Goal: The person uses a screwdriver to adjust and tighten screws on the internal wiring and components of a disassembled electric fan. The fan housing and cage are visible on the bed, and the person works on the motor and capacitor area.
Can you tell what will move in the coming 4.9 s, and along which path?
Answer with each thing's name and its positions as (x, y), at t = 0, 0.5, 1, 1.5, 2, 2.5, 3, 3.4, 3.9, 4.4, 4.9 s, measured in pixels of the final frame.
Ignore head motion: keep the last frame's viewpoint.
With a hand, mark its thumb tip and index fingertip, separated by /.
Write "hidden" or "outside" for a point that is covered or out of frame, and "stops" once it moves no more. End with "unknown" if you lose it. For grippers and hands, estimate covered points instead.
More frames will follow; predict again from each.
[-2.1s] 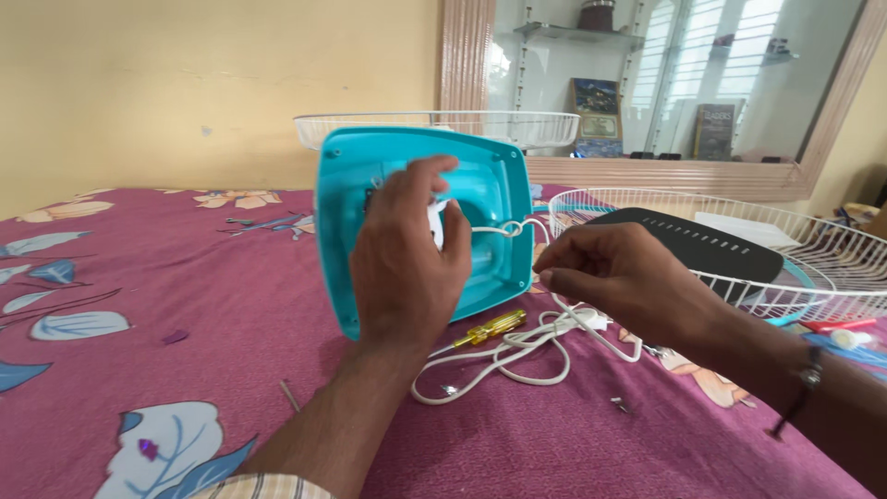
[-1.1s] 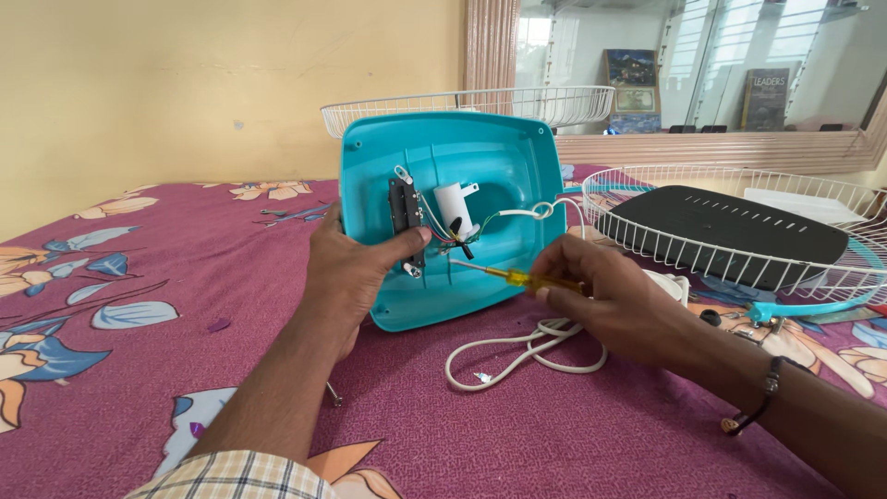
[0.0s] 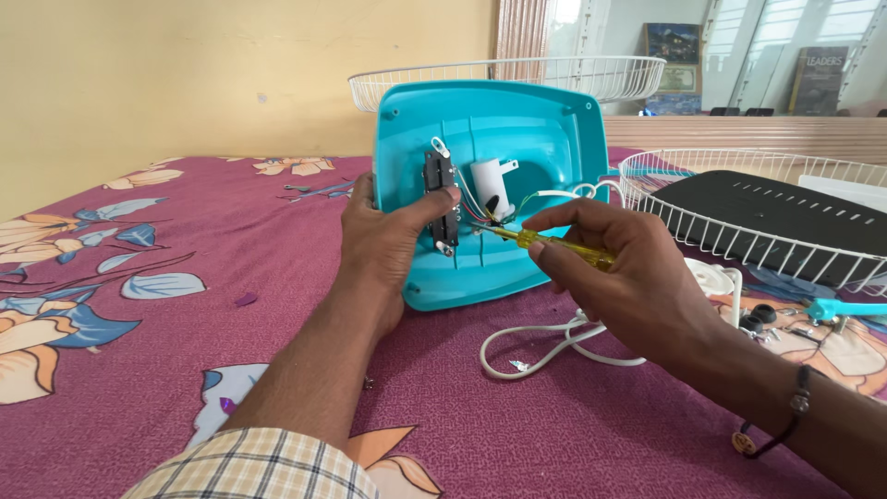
yellow-handled screwdriver: (538, 243) (527, 263) (525, 263) (525, 266) (523, 270) (522, 261) (527, 261) (475, 254) (520, 264) (504, 269) (522, 269)
left hand: (453, 198)/(415, 172) (464, 204)/(439, 180) (467, 201)/(439, 178) (466, 201)/(438, 179) (467, 202)/(437, 179) (468, 202)/(441, 179) (466, 201)/(444, 179) (467, 198)/(449, 177) (471, 199)/(444, 175) (469, 201)/(441, 180) (471, 201)/(450, 181)
right hand: (537, 251)/(529, 236) (529, 266)/(517, 255) (529, 265)/(519, 257) (526, 276)/(508, 253) (502, 280)/(495, 260) (518, 263)/(507, 262) (497, 264)/(490, 252) (503, 289)/(484, 263) (505, 274)/(494, 261) (510, 270)/(497, 266) (506, 272)/(492, 254)

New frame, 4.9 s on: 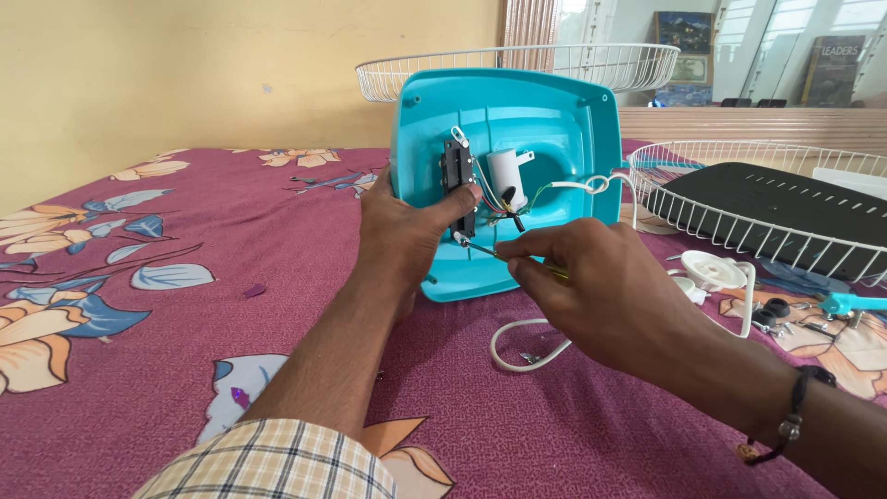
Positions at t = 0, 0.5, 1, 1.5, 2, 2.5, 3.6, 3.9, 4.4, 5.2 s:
yellow-handled screwdriver: (529, 262) (484, 246) (551, 258) (531, 269) (530, 270) (523, 271) (551, 254) (542, 255) (523, 261) (521, 273)
right hand: (513, 265)/(498, 247) (545, 274)/(494, 245) (553, 282)/(532, 248) (537, 259)/(510, 268) (538, 254)/(508, 262) (526, 256)/(506, 265) (563, 258)/(538, 249) (545, 248)/(532, 275) (528, 261)/(521, 279) (522, 271)/(504, 260)

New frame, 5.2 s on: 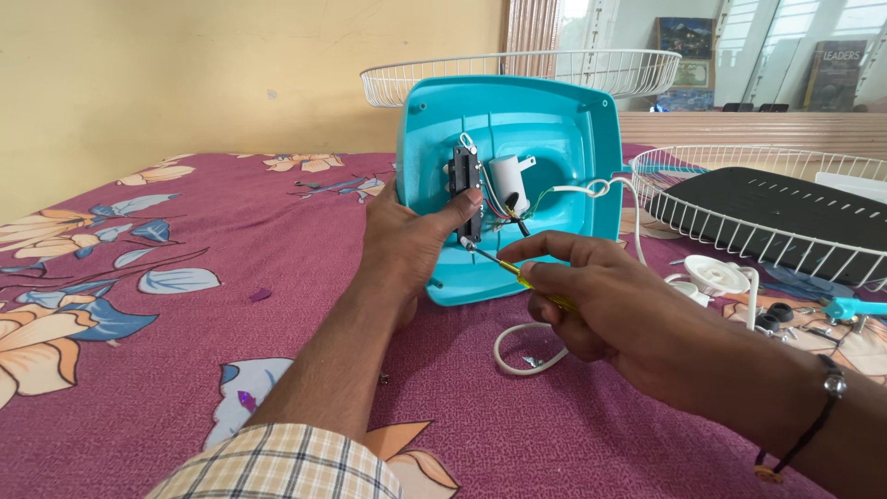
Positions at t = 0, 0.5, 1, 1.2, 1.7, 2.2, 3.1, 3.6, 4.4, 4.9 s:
yellow-handled screwdriver: (524, 277) (485, 251) (555, 261) (571, 240) (551, 255) (542, 266) (543, 270) (539, 267) (522, 257) (533, 258)
right hand: (525, 275)/(507, 265) (544, 302)/(500, 251) (556, 289)/(527, 244) (571, 262)/(567, 232) (562, 253)/(551, 277) (552, 252)/(562, 296) (568, 257)/(546, 291) (547, 242)/(542, 290) (523, 265)/(517, 249) (548, 274)/(529, 259)

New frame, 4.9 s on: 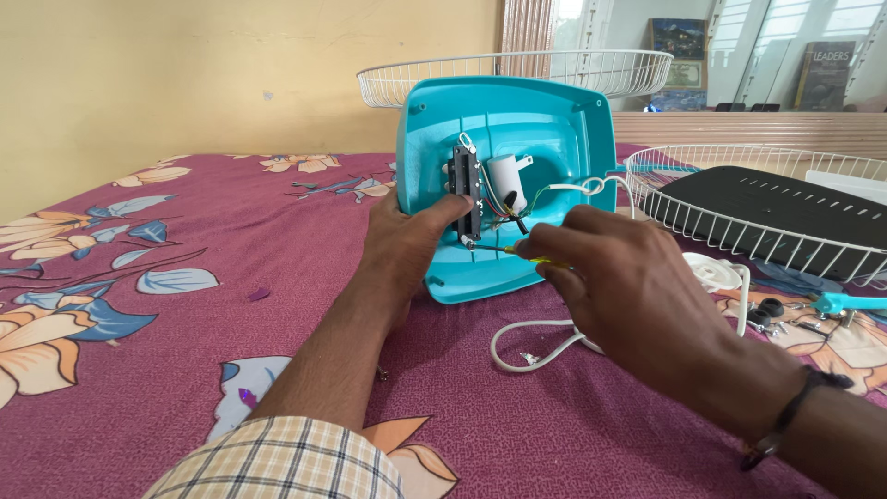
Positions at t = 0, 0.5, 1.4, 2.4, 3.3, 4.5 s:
yellow-handled screwdriver: (529, 256) (546, 259) (536, 267) (511, 251) (550, 253) (539, 267)
left hand: (467, 204)/(453, 193) (438, 163)/(427, 176) (444, 164)/(446, 183) (449, 170)/(457, 185) (478, 214)/(458, 189) (408, 145)/(414, 168)
right hand: (544, 273)/(525, 258) (562, 245)/(567, 283) (555, 260)/(540, 275) (570, 271)/(522, 248) (571, 247)/(554, 259) (560, 261)/(551, 278)

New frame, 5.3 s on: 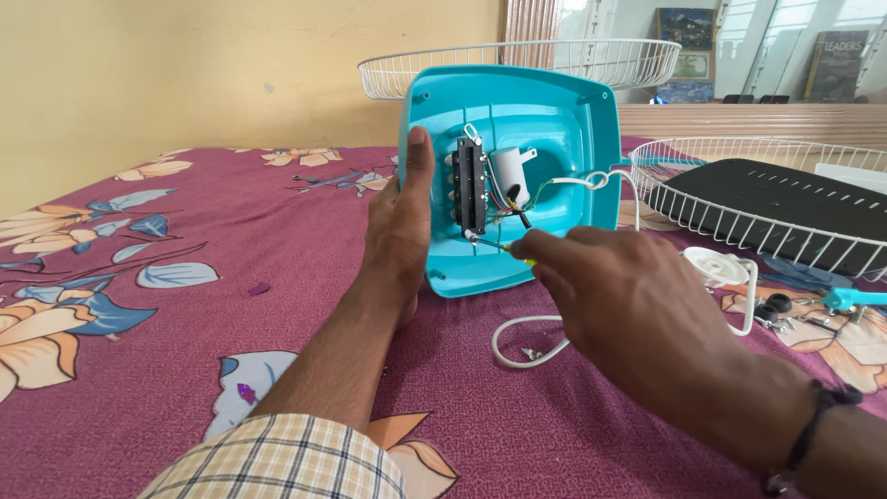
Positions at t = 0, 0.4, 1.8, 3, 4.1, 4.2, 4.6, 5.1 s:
yellow-handled screwdriver: (521, 254) (560, 237) (538, 262) (559, 245) (540, 260) (539, 260) (538, 258) (505, 244)
left hand: (413, 138)/(433, 159) (433, 142)/(442, 173) (368, 131)/(399, 160) (425, 142)/(440, 170) (412, 141)/(430, 163) (397, 133)/(415, 153) (397, 134)/(434, 202) (397, 130)/(435, 200)
right hand: (548, 272)/(528, 252) (567, 278)/(559, 242) (551, 249)/(540, 268) (565, 276)/(548, 245) (548, 256)/(543, 276) (549, 253)/(550, 287) (535, 270)/(524, 255) (549, 261)/(516, 245)

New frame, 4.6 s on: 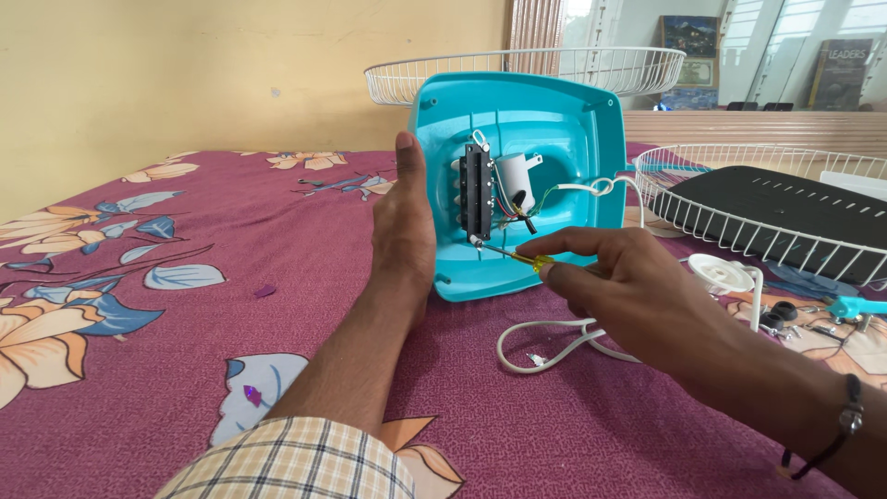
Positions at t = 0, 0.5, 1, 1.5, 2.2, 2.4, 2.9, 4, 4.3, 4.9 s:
yellow-handled screwdriver: (542, 263) (509, 249) (548, 255) (543, 262) (540, 265) (539, 265) (556, 259) (545, 264) (547, 261) (535, 261)
left hand: (402, 139)/(438, 206) (402, 135)/(439, 204) (490, 200)/(469, 176) (485, 196)/(459, 176) (406, 138)/(449, 192) (403, 142)/(445, 178) (485, 186)/(460, 175) (466, 169)/(460, 183) (443, 150)/(456, 183) (436, 147)/(454, 184)
right hand: (539, 275)/(528, 261) (553, 266)/(520, 250) (556, 252)/(541, 265) (547, 257)/(540, 271) (534, 275)/(523, 266) (546, 279)/(532, 263) (566, 282)/(543, 256) (567, 256)/(558, 282) (572, 252)/(568, 271) (556, 279)/(537, 267)

